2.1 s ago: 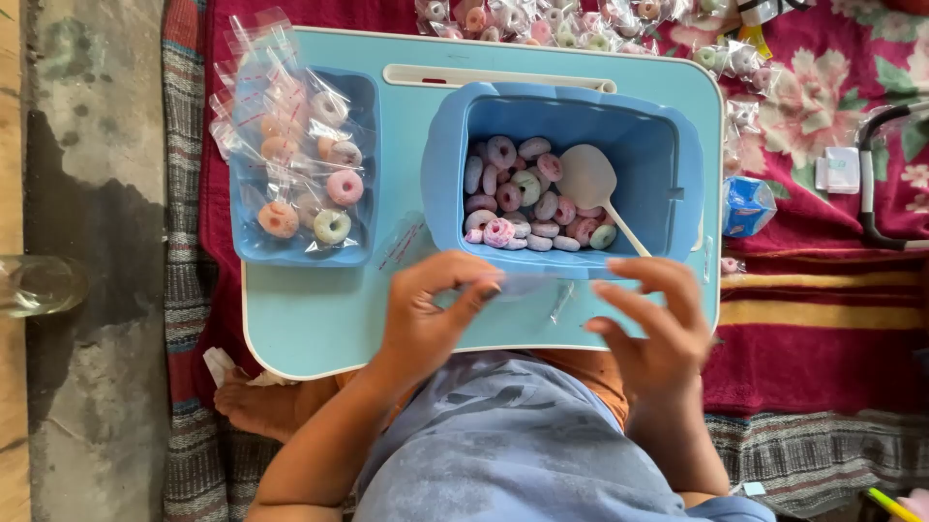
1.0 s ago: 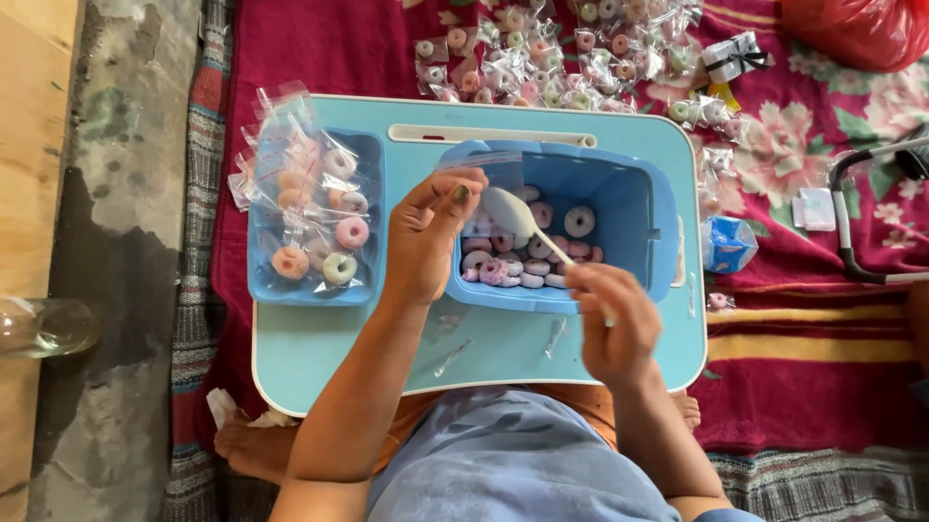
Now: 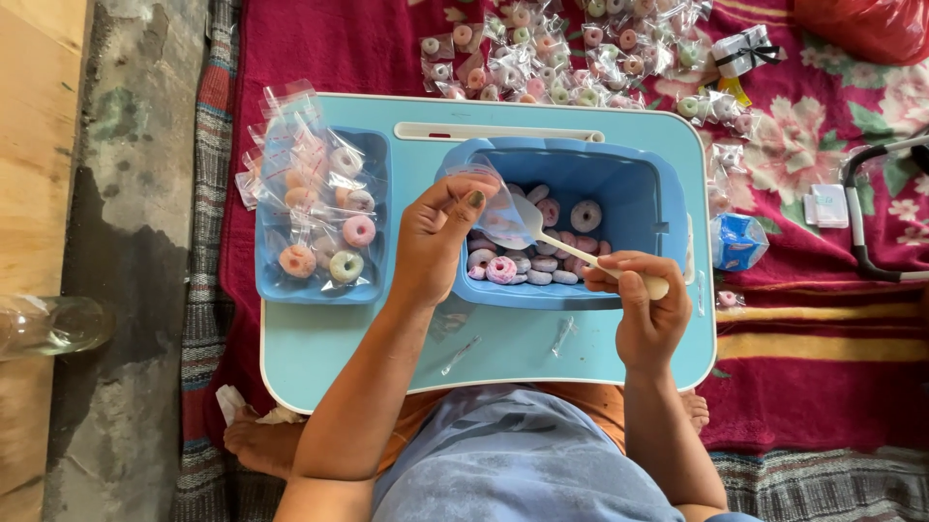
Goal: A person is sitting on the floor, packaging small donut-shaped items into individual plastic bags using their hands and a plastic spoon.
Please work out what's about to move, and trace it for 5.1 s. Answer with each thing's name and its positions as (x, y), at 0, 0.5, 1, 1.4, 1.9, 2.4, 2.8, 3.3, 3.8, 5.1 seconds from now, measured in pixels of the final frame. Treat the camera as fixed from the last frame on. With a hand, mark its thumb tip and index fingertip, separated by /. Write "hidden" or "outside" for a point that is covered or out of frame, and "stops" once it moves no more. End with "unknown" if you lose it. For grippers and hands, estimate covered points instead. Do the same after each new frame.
white plastic spoon: (544, 238) (549, 231) (551, 233) (551, 232) (550, 233) (553, 220) (541, 228) (556, 214) (558, 224) (550, 232)
small clear plastic bag: (498, 207) (499, 207) (502, 208) (508, 205) (509, 198) (512, 200) (513, 197) (514, 200) stops
left hand: (479, 193)/(494, 191) (481, 195)/(495, 190) (483, 198)/(496, 192) (484, 201)/(497, 193) (486, 201)/(498, 196) (486, 203)/(498, 197) (487, 204)/(499, 199) stops
right hand: (633, 270)/(619, 268) (644, 278)/(631, 274) (644, 282)/(632, 276) (647, 287)/(635, 278) (650, 288)/(637, 281) (621, 301)/(610, 277) (601, 292)/(587, 284) (612, 281)/(594, 286) (634, 279)/(615, 268) (624, 276)/(606, 267)

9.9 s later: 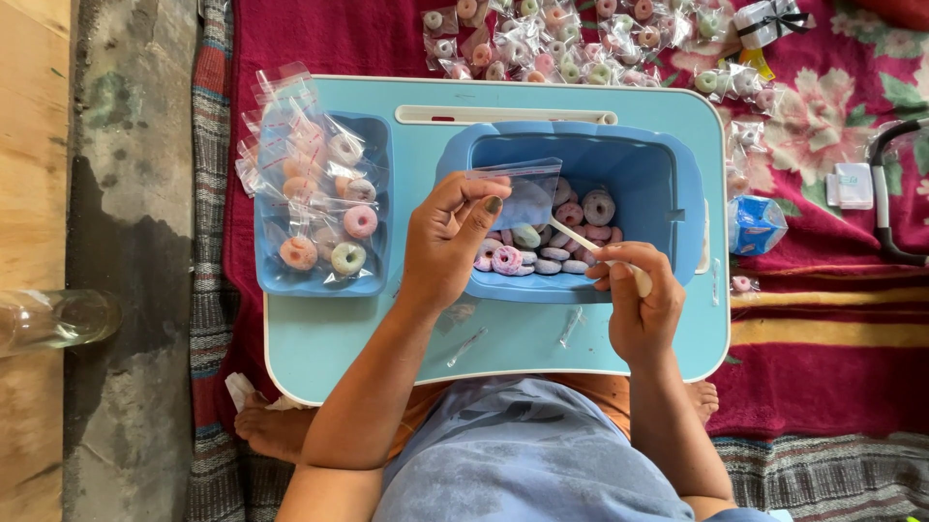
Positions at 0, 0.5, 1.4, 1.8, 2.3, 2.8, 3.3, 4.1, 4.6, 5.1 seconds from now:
right hand: (624, 265)/(606, 256) (619, 267)/(604, 256) (612, 267)/(601, 258) stops

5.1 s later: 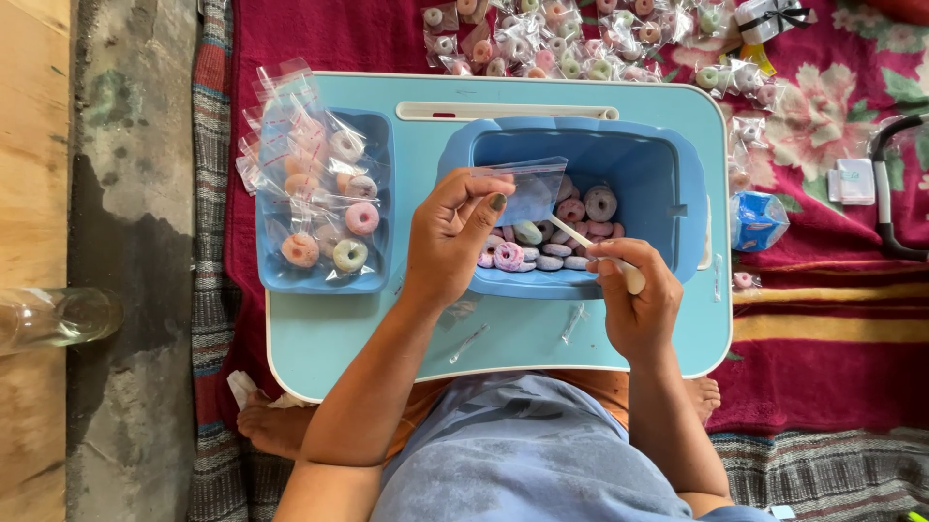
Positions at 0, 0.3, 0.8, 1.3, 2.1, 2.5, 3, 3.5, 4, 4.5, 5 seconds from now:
white plastic spoon: (553, 219) (554, 220) (556, 219) (565, 221) (730, 230) (674, 231) (674, 231) (653, 236) (611, 236) (584, 230) (587, 230)
small clear plastic bag: (530, 190) (531, 189) (531, 189) (528, 188) (572, 209) (556, 216) (568, 221) (571, 201) (558, 209) (552, 216) (544, 217)
pale pink mini donut: hidden hidden hidden hidden (652, 178) (598, 193) (587, 208) (571, 199) (545, 210) hidden hidden
left hand: (500, 196)/(512, 188) (501, 196)/(514, 187) (500, 195)/(513, 189) (491, 191)/(509, 185) (554, 217)/(549, 222) (547, 228)/(540, 197) (558, 231)/(554, 200) (535, 212)/(546, 194) (530, 205)/(542, 213) (535, 213)/(534, 205) (533, 213)/(533, 200)
right hand: (609, 259)/(597, 252) (609, 259)/(597, 252) (607, 257)/(596, 251) (618, 253)/(605, 247) (877, 344)/(877, 335) (834, 334)/(838, 316) (816, 356)/(822, 344) (730, 408)/(749, 396) (649, 380)/(658, 386) (581, 364)/(582, 370) (602, 366)/(586, 368)

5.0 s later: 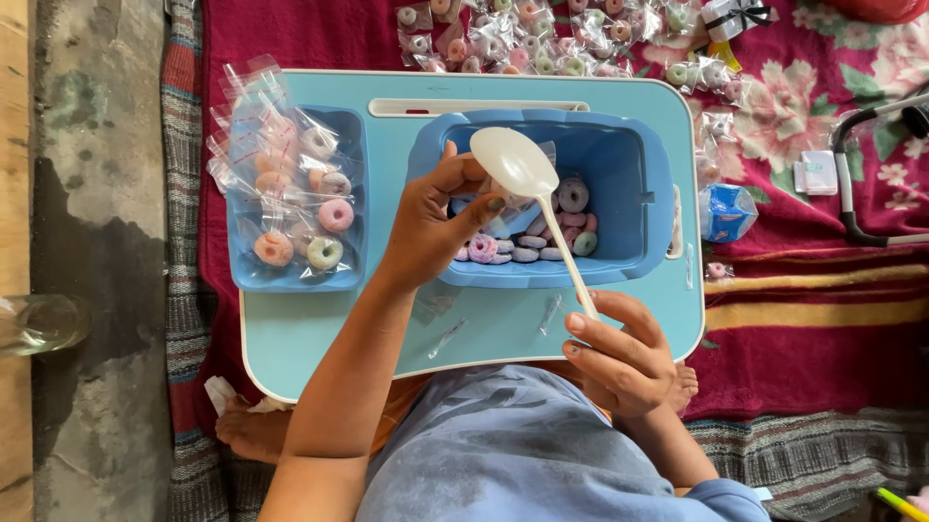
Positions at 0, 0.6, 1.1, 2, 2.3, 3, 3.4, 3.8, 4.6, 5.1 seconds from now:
white plastic spoon: (547, 206) (601, 210) (544, 222) (593, 227) stops
small clear plastic bag: (517, 204) (513, 194) (503, 161) (492, 180) (500, 180) (548, 191) (531, 201) (525, 194) (532, 178) (520, 208)
pale pink mini donut: hidden (511, 182) (502, 186) (486, 191) (486, 192) (500, 190) (507, 190) (515, 189) stops
left hand: (505, 201)/(505, 189) (497, 193)/(500, 179) (488, 185)/(486, 171) (481, 186)/(477, 174) (478, 186)/(492, 154) (527, 186)/(544, 169) (537, 207)/(542, 170) (516, 174)/(520, 176) (506, 171)/(512, 174) (522, 194)/(533, 179)
right hand: (576, 350)/(561, 353) (627, 359)/(636, 379) (599, 377)/(590, 372) (593, 368)/(599, 288) (594, 220)/(605, 193) (539, 205)/(553, 160) (552, 196)/(548, 188) (540, 174)/(534, 162) (567, 167)/(599, 122) (533, 177)/(532, 171)

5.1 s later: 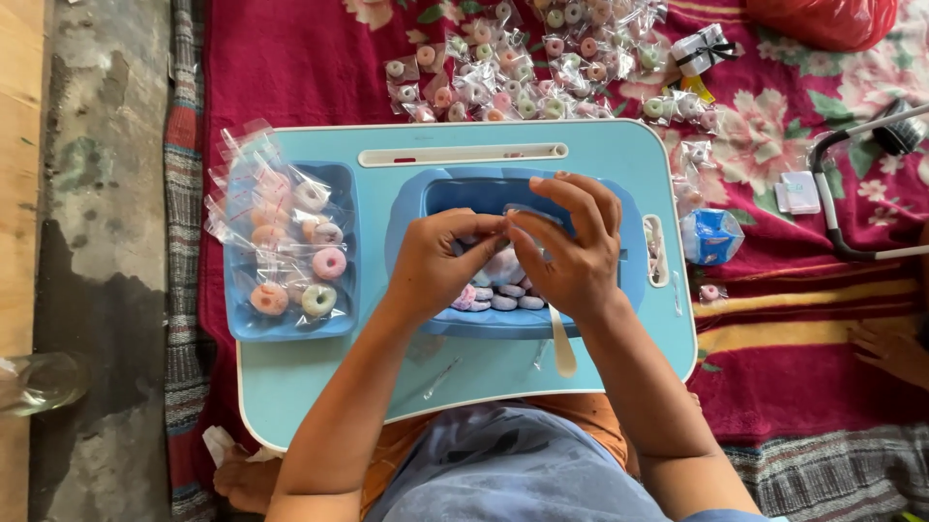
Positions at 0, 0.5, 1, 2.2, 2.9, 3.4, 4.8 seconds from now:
small clear plastic bag: (502, 252) (502, 258) (500, 225) (533, 281) (547, 343) (538, 325) hidden
pale pink mini donut: (501, 238) (496, 239) (491, 240) (537, 298) (548, 361) (542, 334) hidden
left hand: (504, 238)/(513, 224) (503, 242)/(512, 231) (470, 217)/(480, 213) (513, 271)/(512, 252) (510, 322)/(532, 340) (536, 328)/(526, 314) (352, 369)/(221, 342)
right hand: (513, 223)/(511, 217) (517, 220)/(520, 229) outside (554, 264)/(557, 245) (600, 312)/(580, 343) (566, 322)/(568, 332) (626, 239)/(695, 183)

